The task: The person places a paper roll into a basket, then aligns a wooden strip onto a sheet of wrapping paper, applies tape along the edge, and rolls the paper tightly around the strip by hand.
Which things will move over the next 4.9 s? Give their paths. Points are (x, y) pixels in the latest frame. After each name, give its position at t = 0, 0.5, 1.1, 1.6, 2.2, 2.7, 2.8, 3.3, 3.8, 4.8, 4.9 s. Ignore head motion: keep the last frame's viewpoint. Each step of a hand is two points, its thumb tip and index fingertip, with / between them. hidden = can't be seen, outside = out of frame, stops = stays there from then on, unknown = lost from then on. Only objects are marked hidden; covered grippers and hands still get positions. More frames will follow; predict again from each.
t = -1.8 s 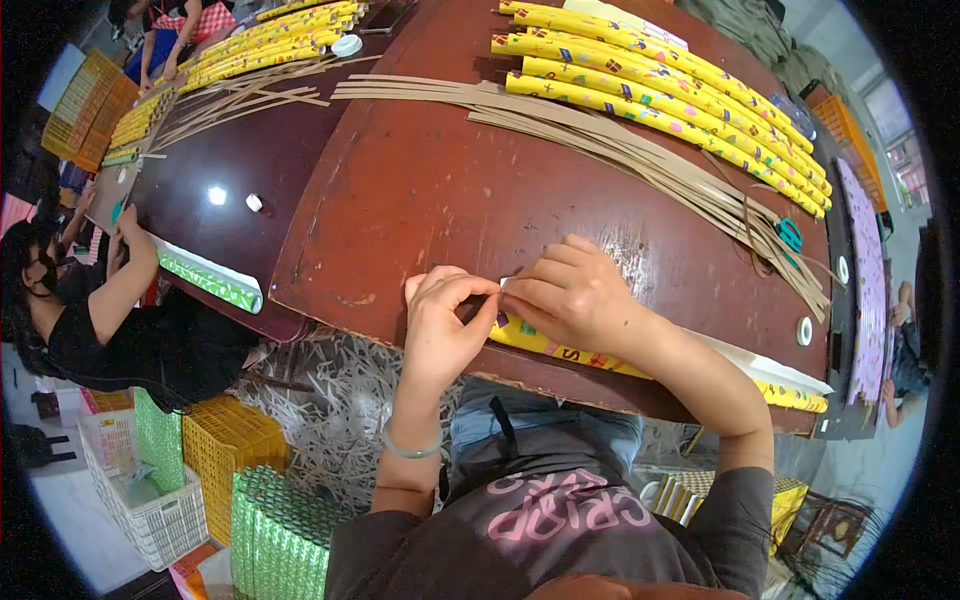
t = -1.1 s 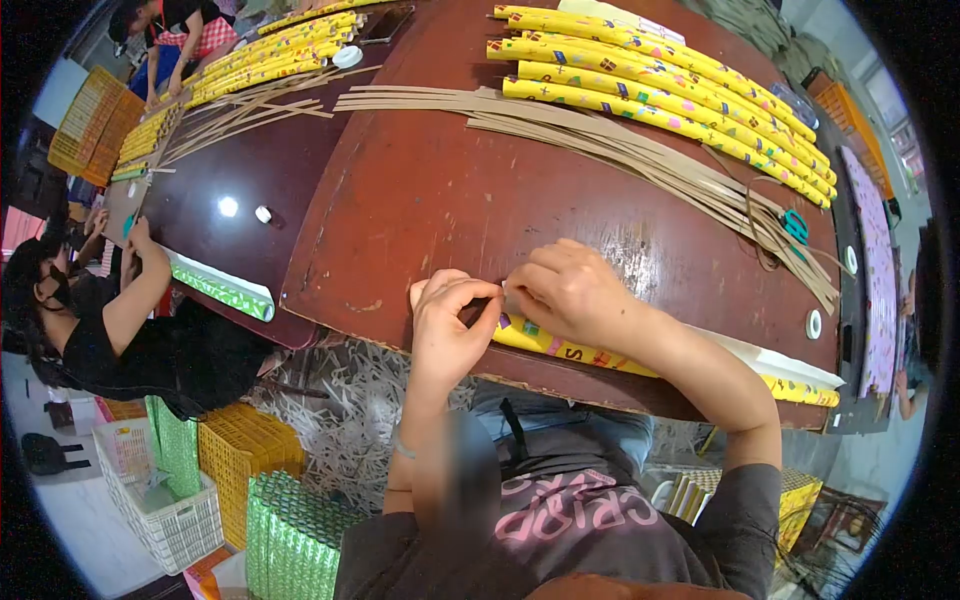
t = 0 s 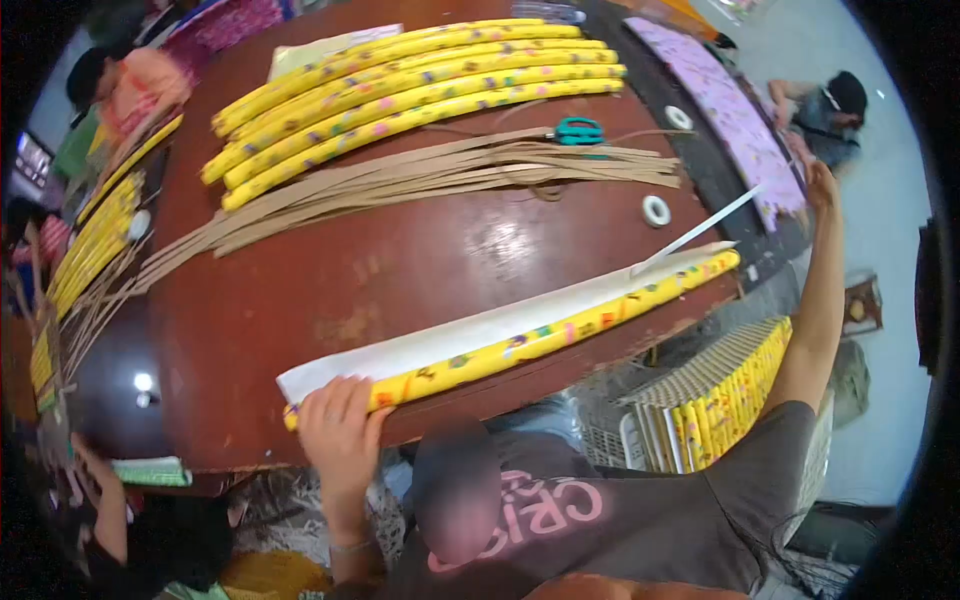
yellow wrapping paper roll: (507, 352) (547, 339) (543, 341) (520, 347) (509, 358) (546, 343) (546, 346) (512, 357) (457, 376) (414, 381) (413, 381)
white tape backing strip: (705, 226) (720, 218) (846, 198) (676, 357) hidden hidden hidden hidden hidden hidden hidden
thin brown strip: hidden hidden hidden hidden (536, 156) (749, 188) (812, 191) (731, 238) (490, 349) (391, 357) (395, 356)
left hand: (385, 409)/(365, 384) (377, 409)/(359, 383) (380, 410)/(362, 385) (381, 413)/(359, 383) (384, 414)/(358, 391) (382, 413)/(360, 394) (381, 414)/(363, 396) (382, 411)/(362, 391) (380, 410)/(355, 386) (365, 417)/(320, 392) (363, 416)/(319, 393)
right hand: (810, 155)/(801, 147) (680, 281)/(698, 259) (861, 227)/(864, 235) (742, 283)/(753, 269) (492, 118)/(500, 118) (829, 115)/(811, 89) (898, 168)/(889, 148) unknown

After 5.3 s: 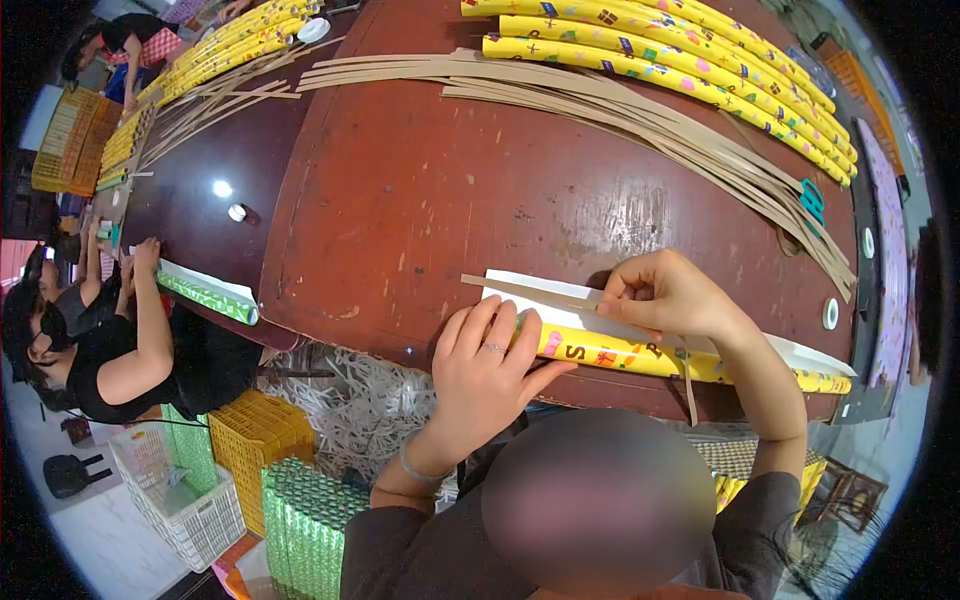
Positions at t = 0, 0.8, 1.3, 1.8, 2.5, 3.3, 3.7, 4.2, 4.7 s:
yellow wrapping paper roll: (653, 360) (653, 360) (652, 359) (654, 358) (665, 362) stops
thin brown strip: (638, 322) (643, 326) (641, 325) (644, 326) (657, 331) (688, 324) stops
right hand: (604, 310)/(608, 314) (608, 316)/(613, 318) (608, 312)/(612, 317) (609, 314)/(611, 317) (627, 321)/(628, 319) (751, 341)/(753, 344) stops

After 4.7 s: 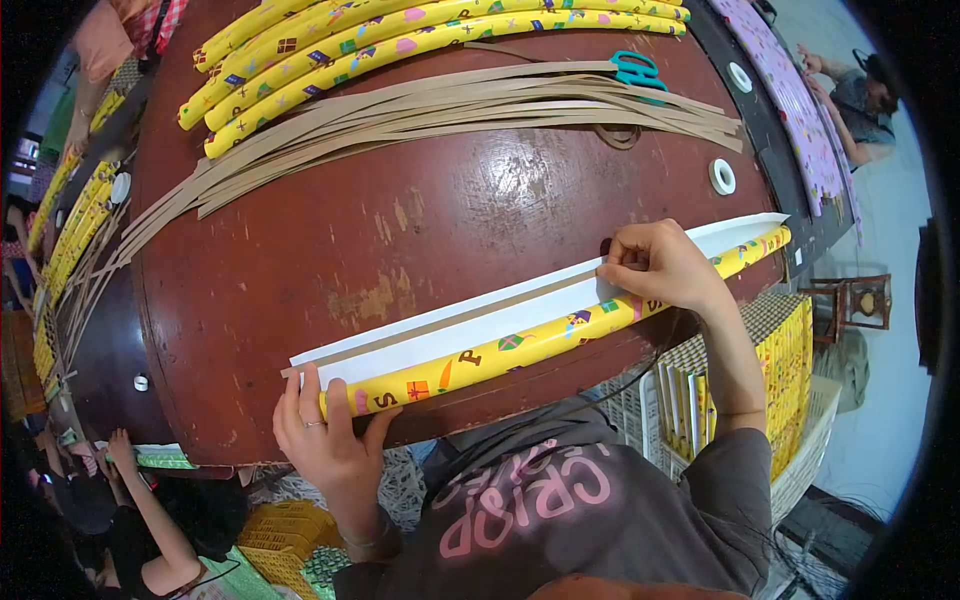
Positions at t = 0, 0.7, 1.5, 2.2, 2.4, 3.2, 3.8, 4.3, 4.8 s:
yellow wrapping paper roll: (514, 348) (505, 347) (575, 324) (602, 314) (606, 311) (613, 309) (612, 309) (611, 310) (627, 304)
thin brown strip: (506, 303) (500, 305) (549, 288) (586, 275) (599, 272) stops
left hand: (391, 403)/(338, 381) (386, 413)/(329, 394) (603, 346)/(551, 301) (613, 326)/(589, 295) (614, 326)/(590, 295) (611, 327)/(586, 298) (610, 327)/(584, 300) (608, 327)/(588, 295) (678, 301)/(676, 258)
right hand: (606, 266)/(618, 266) (598, 268)/(612, 260) (594, 267)/(603, 259) (617, 285)/(618, 277) (660, 274)/(658, 263) (719, 224)/(723, 228) stops

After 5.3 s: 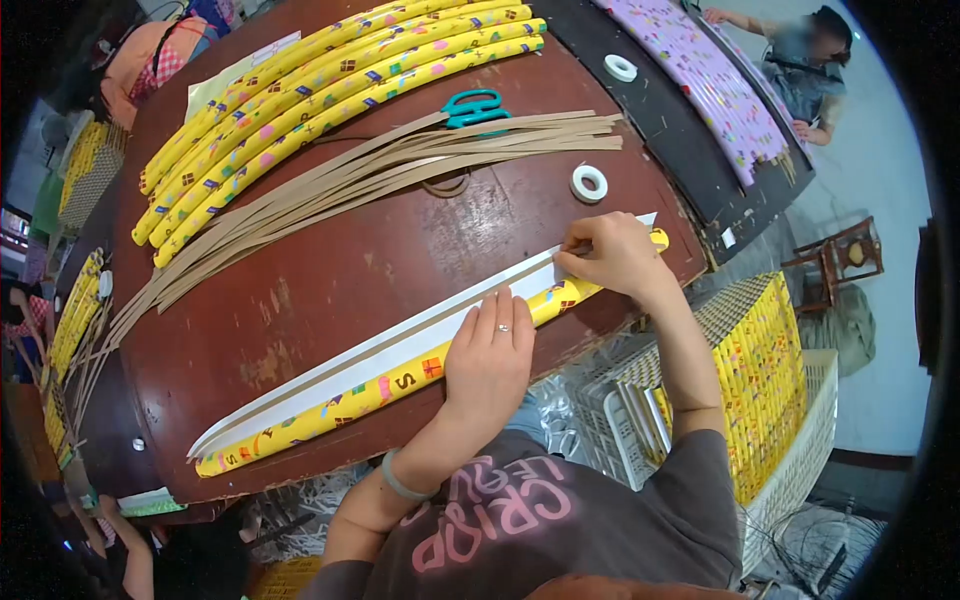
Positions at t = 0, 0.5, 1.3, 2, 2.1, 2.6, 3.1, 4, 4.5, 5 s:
yellow wrapping paper roll: (413, 376) (398, 384) (447, 356) (449, 352) (448, 353) (442, 360) (429, 367) (412, 377) (389, 385) (372, 397)
thin brown strip: (396, 340) (384, 350) (411, 343) (411, 348) (411, 348) (413, 342) (417, 335) (409, 338) stops
left hand: (527, 334)/(516, 302) (524, 336)/(515, 300) (523, 337)/(519, 298) (529, 334)/(520, 300) (528, 333)/(519, 299) (527, 336)/(517, 301) (519, 336)/(514, 303) (521, 347)/(512, 306) (470, 370)/(456, 329) (308, 444)/(263, 423)
right hand: (563, 256)/(573, 250) (635, 239)/(637, 238) (640, 219)/(645, 221) (639, 221)/(643, 218) (639, 221)/(643, 218) (640, 218)/(657, 213) (626, 243)/(625, 235) (557, 332)/(559, 286) (560, 318)/(553, 288) (571, 311)/(559, 280)

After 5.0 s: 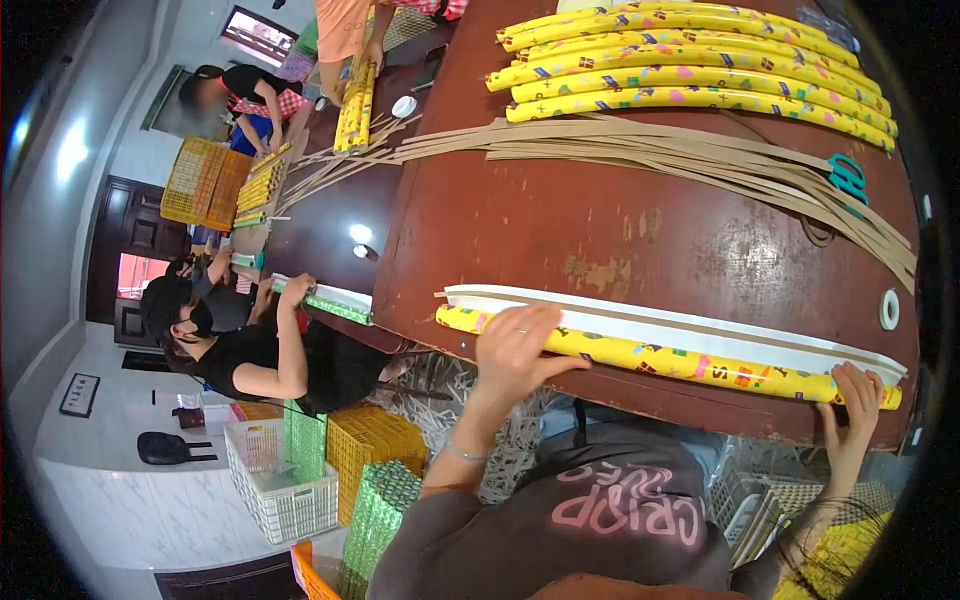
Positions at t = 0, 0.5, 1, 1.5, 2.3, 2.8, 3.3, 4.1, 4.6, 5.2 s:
yellow wrapping paper roll: (675, 364) (664, 361) (686, 364) (677, 360) (663, 359) (743, 372) (758, 366) (673, 353) (655, 352) (662, 354)
thin brown strip: (675, 324) (675, 324) (688, 349) (678, 350) (672, 348) (707, 353) (709, 346) (669, 347) (665, 349) (667, 359)
left hand: (584, 365)/(560, 320) (496, 342)/(467, 298) (485, 337)/(465, 303) (484, 332)/(462, 302) (606, 357)/(601, 320) (624, 363)/(628, 331) (619, 353)/(624, 326) (524, 306)/(527, 286) (467, 306)/(417, 283) (464, 308)/(415, 281)

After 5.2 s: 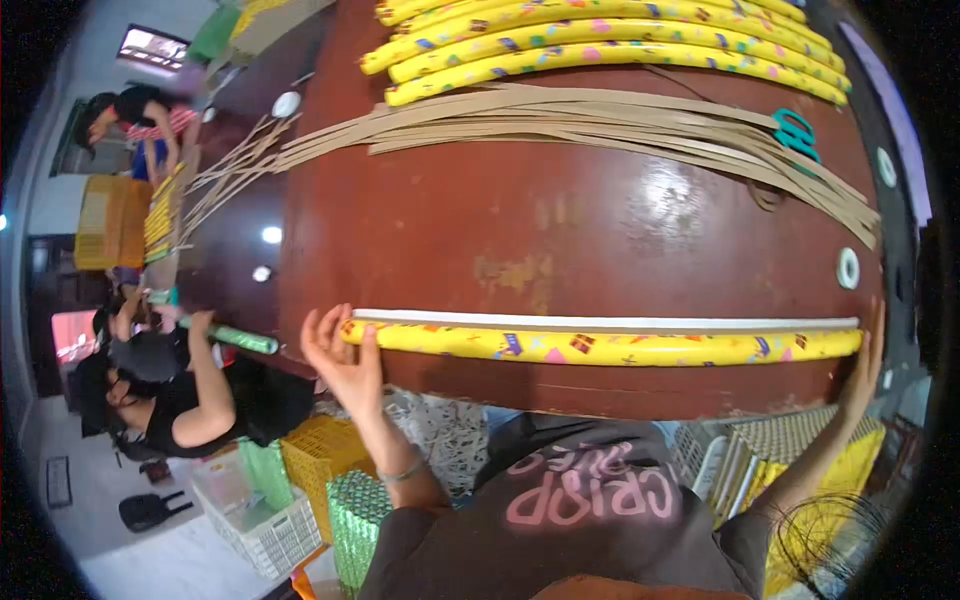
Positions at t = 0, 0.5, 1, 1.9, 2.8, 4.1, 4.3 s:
yellow wrapping paper roll: (600, 348) (624, 348) (628, 348) (663, 373) (658, 363) (645, 312) (630, 310)
thin brown strip: (600, 330) (625, 331) (629, 332) (664, 356) hidden hidden hidden
left hand: (369, 329)/(310, 310) (358, 324)/(359, 312) (567, 359)/(577, 327) (587, 380)/(612, 360) (592, 377)/(614, 337) (609, 286)/(630, 247) (606, 282)/(631, 244)
right hand: (881, 341)/(879, 305) (865, 328)/(881, 302) (864, 327)/(880, 300) (723, 396)/(741, 364) (727, 380)/(739, 342) (684, 348)/(666, 295) (672, 336)/(634, 312)

